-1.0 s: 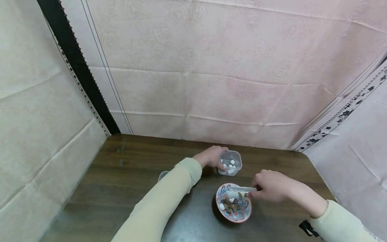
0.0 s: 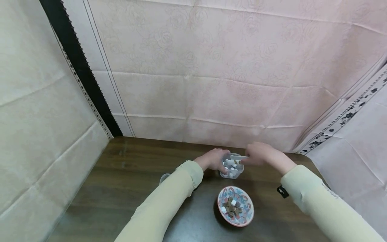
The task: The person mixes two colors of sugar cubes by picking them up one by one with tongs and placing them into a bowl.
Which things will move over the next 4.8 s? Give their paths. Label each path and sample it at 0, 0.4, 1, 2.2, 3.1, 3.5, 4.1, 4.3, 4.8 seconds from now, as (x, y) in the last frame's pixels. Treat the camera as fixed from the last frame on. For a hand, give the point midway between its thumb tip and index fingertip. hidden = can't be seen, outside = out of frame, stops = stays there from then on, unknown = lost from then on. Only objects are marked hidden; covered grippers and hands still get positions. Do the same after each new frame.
white tongs with leaf print: (238, 159) (233, 162) (231, 164) (231, 163) (241, 160) (248, 169) (250, 191) (251, 195) (251, 187)
white sugar cube: hidden hidden hidden hidden (231, 160) (237, 169) (238, 192) (240, 196) (237, 206)
right hand: (244, 163) (238, 162) (236, 162) (235, 162) (250, 164) (259, 174) (261, 195) (262, 199) (261, 192)

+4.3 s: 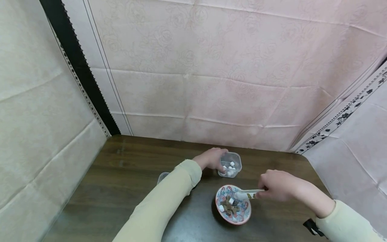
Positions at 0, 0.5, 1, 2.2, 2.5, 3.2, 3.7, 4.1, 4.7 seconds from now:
white tongs with leaf print: (249, 194) (249, 185) (244, 161) (232, 163) (231, 163) (230, 163) (234, 161) (242, 163) (243, 191)
white sugar cube: (238, 195) (236, 205) stops
white sugar cube: hidden hidden hidden hidden hidden hidden (227, 162) (231, 163) (230, 192)
right hand: (260, 198) (259, 191) (251, 165) (236, 163) (235, 161) (233, 161) (240, 161) (250, 168) (254, 196)

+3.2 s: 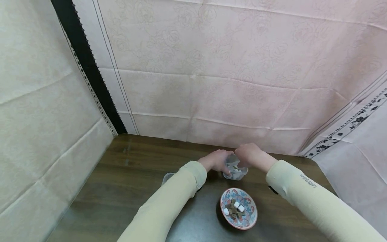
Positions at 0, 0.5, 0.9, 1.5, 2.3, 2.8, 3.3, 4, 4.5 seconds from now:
white tongs with leaf print: (236, 165) (241, 163) (248, 166) (250, 195) (251, 183) (253, 166) (251, 161) (240, 162) (237, 164)
white sugar cube: hidden (233, 164) (237, 166) (236, 195) (226, 205) stops
right hand: (239, 163) (247, 164) (257, 171) (261, 201) (262, 190) (261, 172) (259, 166) (248, 164) (243, 166)

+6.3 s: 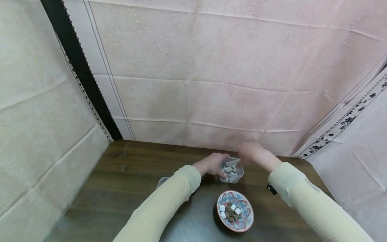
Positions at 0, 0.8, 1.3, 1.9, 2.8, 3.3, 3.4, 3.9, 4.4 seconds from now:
white tongs with leaf print: (233, 165) (232, 168) (236, 167) (247, 177) (244, 202) (247, 178) (248, 173) (244, 162) (238, 161)
white sugar cube: hidden hidden (227, 168) (232, 177) (227, 209) stops
right hand: (239, 165) (236, 168) (243, 169) (256, 183) (254, 207) (256, 184) (256, 179) (251, 165) (247, 163)

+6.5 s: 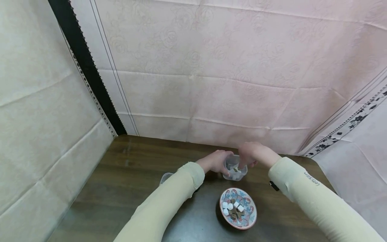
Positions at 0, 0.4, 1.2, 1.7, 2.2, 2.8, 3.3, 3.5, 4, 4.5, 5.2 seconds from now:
white tongs with leaf print: (236, 167) (236, 166) (246, 164) (251, 184) (250, 198) (249, 176) (243, 164) (239, 165) (235, 164) stops
white sugar cube: hidden hidden (236, 166) (238, 186) (237, 201) (239, 220) stops
right hand: (244, 167) (243, 166) (255, 168) (263, 188) (260, 201) (258, 181) (251, 167) (246, 166) (241, 164) (243, 164) (240, 164)

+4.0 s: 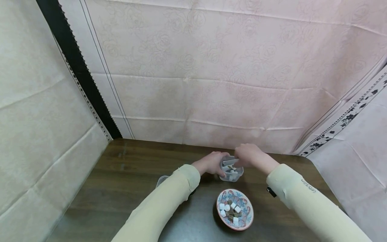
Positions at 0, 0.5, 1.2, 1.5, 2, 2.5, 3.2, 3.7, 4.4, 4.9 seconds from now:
white tongs with leaf print: (231, 165) (232, 165) (231, 165) (230, 164) (230, 165) (235, 164) (245, 185) (243, 194) (244, 180) (241, 164)
white sugar cube: hidden hidden hidden hidden hidden (226, 167) (233, 187) (232, 198) hidden hidden
right hand: (236, 165) (239, 165) (236, 165) (235, 164) (234, 164) (244, 166) (254, 188) (251, 197) (253, 184) (250, 168)

